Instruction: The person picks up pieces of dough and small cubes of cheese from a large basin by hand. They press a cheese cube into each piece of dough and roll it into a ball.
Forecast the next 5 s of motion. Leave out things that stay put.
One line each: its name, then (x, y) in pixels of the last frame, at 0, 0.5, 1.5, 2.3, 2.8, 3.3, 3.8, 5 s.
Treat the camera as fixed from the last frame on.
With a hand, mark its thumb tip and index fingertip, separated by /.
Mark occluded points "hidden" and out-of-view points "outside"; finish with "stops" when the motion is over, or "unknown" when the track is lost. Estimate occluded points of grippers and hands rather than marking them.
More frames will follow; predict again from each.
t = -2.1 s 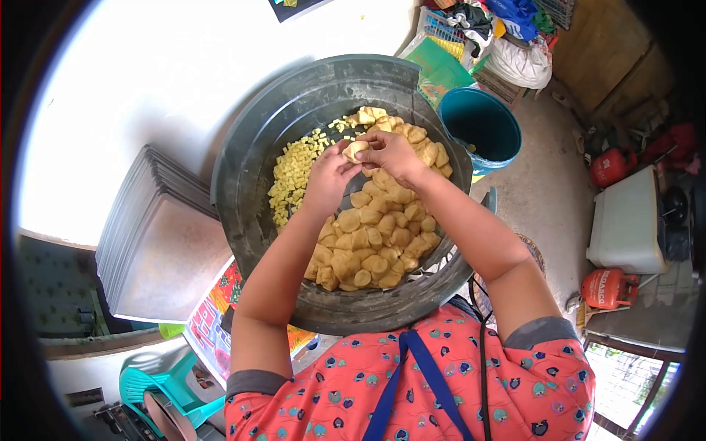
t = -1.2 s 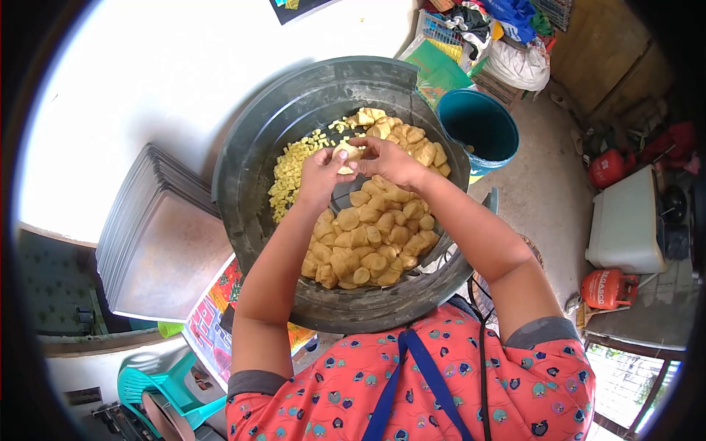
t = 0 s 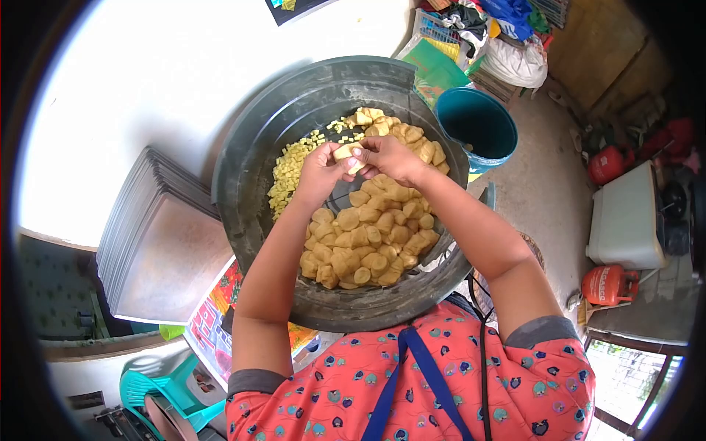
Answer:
tan dough piece: hidden hidden hidden (331, 183) (350, 164) (358, 158) (350, 162) (368, 164)
left hand: (351, 159)/(349, 149) (332, 146)/(350, 147) (352, 229)/(346, 210) (332, 183)/(333, 180) (348, 166)/(353, 162) (348, 155)/(358, 152) (349, 154)/(350, 158) (371, 175)/(366, 147)
right hand: (353, 153)/(352, 155) (352, 158)/(354, 151) (350, 155)/(348, 152) (332, 164)/(339, 162) (353, 165)/(362, 162) (362, 154)/(362, 148) (350, 174)/(351, 158) (368, 148)/(358, 156)

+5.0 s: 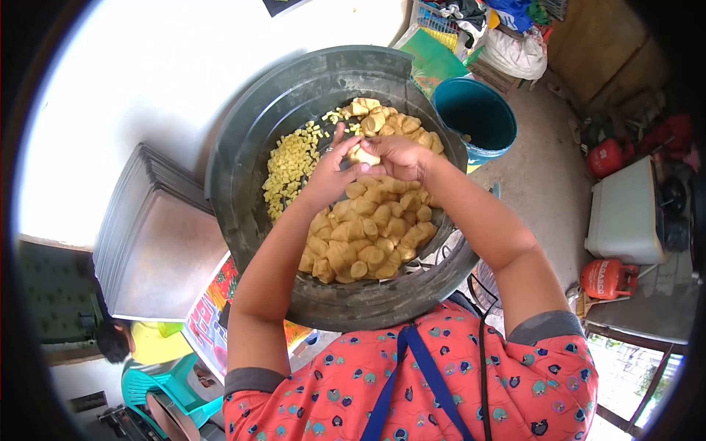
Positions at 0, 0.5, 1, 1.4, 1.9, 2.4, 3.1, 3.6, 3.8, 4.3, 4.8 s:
tan dough piece: (363, 155) (420, 111) hidden hidden hidden hidden hidden hidden hidden hidden hidden
tan dough piece: hidden hidden hidden hidden (341, 205) (344, 204) (360, 186) (340, 161) (344, 160) (359, 163) (333, 155)
small yellow cheese cube: hidden hidden hidden hidden hidden (375, 141) (375, 149) (352, 144) hidden hidden hidden
left hand: (367, 167)/(361, 138) (346, 187)/(339, 176) (354, 220)/(345, 197) (347, 219)/(338, 208) (339, 207)/(335, 198) (342, 198)/(340, 184) (364, 180)/(364, 176) (326, 150)/(331, 148) (323, 148)/(330, 143) (360, 154)/(355, 146) (328, 144)/(328, 141)
right hand: (363, 139)/(353, 147) (424, 95)/(419, 97) (353, 124)/(352, 124) (333, 159)/(331, 153) (356, 139)/(357, 131) (378, 147)/(381, 139) (378, 150)/(378, 148) (358, 136)/(352, 137) (364, 143)/(361, 144) (368, 140)/(365, 140) (381, 139)/(381, 135)

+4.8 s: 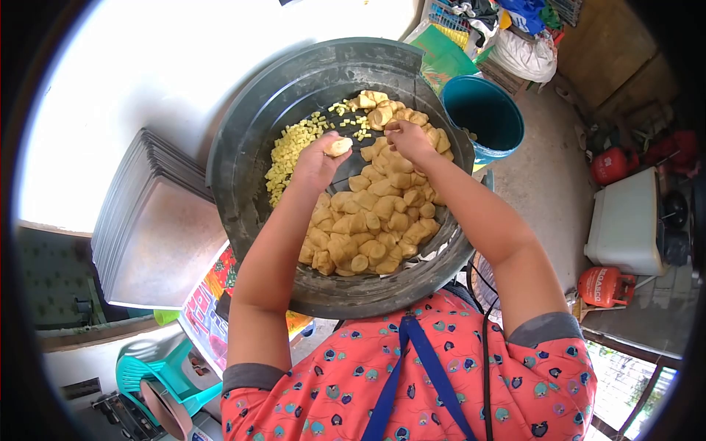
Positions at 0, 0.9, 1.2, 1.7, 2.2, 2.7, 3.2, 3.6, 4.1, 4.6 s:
tan dough piece: (339, 147) (353, 150) (358, 154) (359, 158) (367, 148) (365, 152) (368, 156) (364, 147) (460, 107) hidden
left hand: (335, 135)/(335, 133) (358, 149)/(363, 140) (357, 157)/(366, 140) (354, 132)/(377, 142) (350, 133)/(365, 136) (360, 143)/(363, 147) (355, 139)/(359, 142) (368, 163)/(369, 158) (343, 194)/(333, 171) (305, 179)/(296, 176)
right hand: (388, 133)/(388, 129) (359, 149)/(359, 143) (361, 157)/(363, 146) (367, 158)/(368, 152) (364, 153)/(364, 141) (366, 156)/(364, 146) (368, 145)/(369, 147) (363, 147)/(361, 142) (459, 95)/(470, 88) (333, 149)/(330, 144)

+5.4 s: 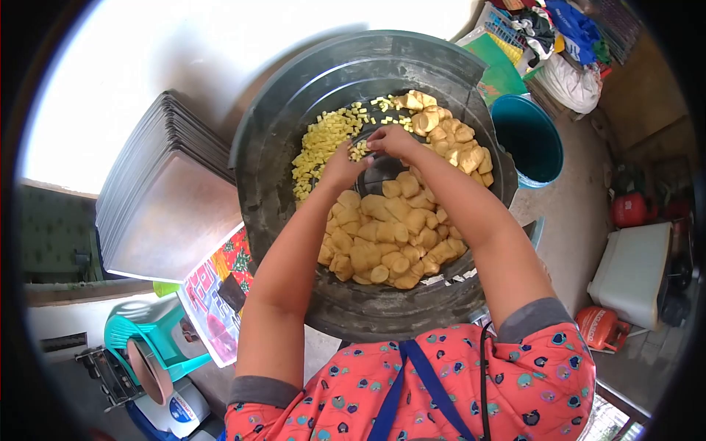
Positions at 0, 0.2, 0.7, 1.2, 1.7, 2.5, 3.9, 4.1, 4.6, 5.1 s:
tan dough piece: hidden hidden hidden (406, 173) (387, 154) (391, 153) (410, 173) (415, 173) (414, 169) hidden
small yellow cheese cube: hidden hidden (386, 145) (418, 154) hidden hidden hidden hidden hidden hidden
left hand: (371, 161)/(351, 142) (366, 157)/(358, 150) (394, 179)/(385, 163) (403, 182)/(397, 170) (387, 154)/(392, 149) (394, 160)/(398, 146) (413, 181)/(413, 161) (415, 176)/(416, 157) (401, 151)/(408, 143) (356, 182)/(347, 176)
right hand: (366, 145)/(368, 144) (362, 149)/(363, 149) (389, 147)/(389, 144) (423, 156)/(421, 152) (395, 158)/(394, 151) (400, 178)/(399, 142) (421, 167)/(416, 168) (418, 164)/(419, 161) (417, 164)/(414, 157) (497, 115)/(496, 113)

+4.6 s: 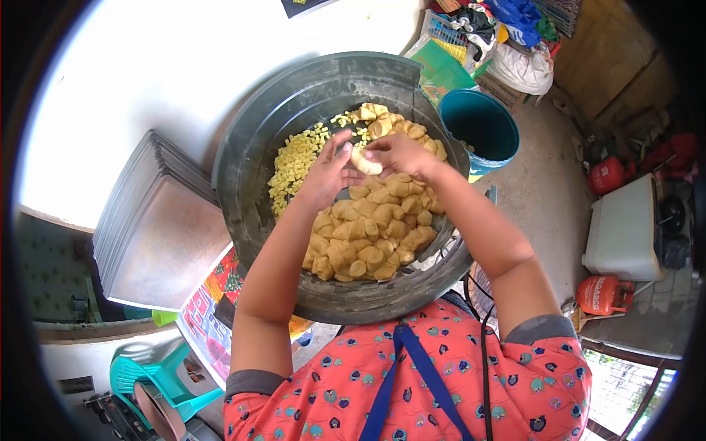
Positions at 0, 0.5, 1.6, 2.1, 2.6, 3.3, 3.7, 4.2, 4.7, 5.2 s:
tan dough piece: hidden hidden hidden hidden hidden hidden (321, 219) (332, 153) (344, 155) (357, 154)
small yellow cheese cube: hidden hidden (350, 160) (353, 155) (362, 154) (361, 159) (363, 159) (343, 141) (345, 150) hidden
left hand: (349, 147)/(356, 142) (324, 190)/(316, 186) (354, 200)/(352, 185) (350, 219)/(341, 207) (343, 211)/(338, 206) (325, 212)/(324, 199) (325, 215)/(321, 198) (332, 151)/(333, 145) (345, 154)/(351, 144) (356, 164)/(363, 144)
right hand: (366, 156)/(365, 153) (437, 105)/(438, 105) (356, 162)/(349, 155) (355, 161)/(354, 152) (364, 160)/(362, 152) (364, 164)/(362, 159) (365, 165)/(363, 158) (348, 141)/(345, 141) (350, 157)/(351, 148) (362, 154)/(363, 143)

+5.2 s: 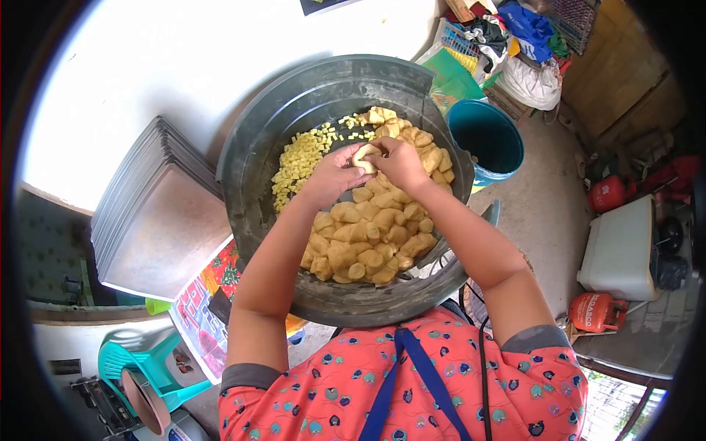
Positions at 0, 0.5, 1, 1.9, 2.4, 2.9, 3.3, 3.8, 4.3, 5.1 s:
tan dough piece: hidden hidden hidden hidden hidden hidden (323, 224) (326, 198) (337, 166) (283, 151)
left hand: (365, 167)/(372, 148) (352, 144)/(357, 148) (363, 152)/(366, 155) (350, 225)/(344, 209) (336, 210)/(333, 202) (322, 236)/(320, 205) (323, 232)/(315, 219) (320, 207)/(320, 201) (340, 167)/(340, 166) (290, 144)/(287, 148)
right hand: (370, 157)/(372, 146) (365, 159)/(366, 153) (372, 151)/(372, 157) (421, 115)/(418, 114) (337, 171)/(336, 165) (345, 185)/(343, 181) (354, 189)/(353, 183) (355, 194)/(354, 186) (337, 155)/(341, 157) (329, 199)/(325, 196)

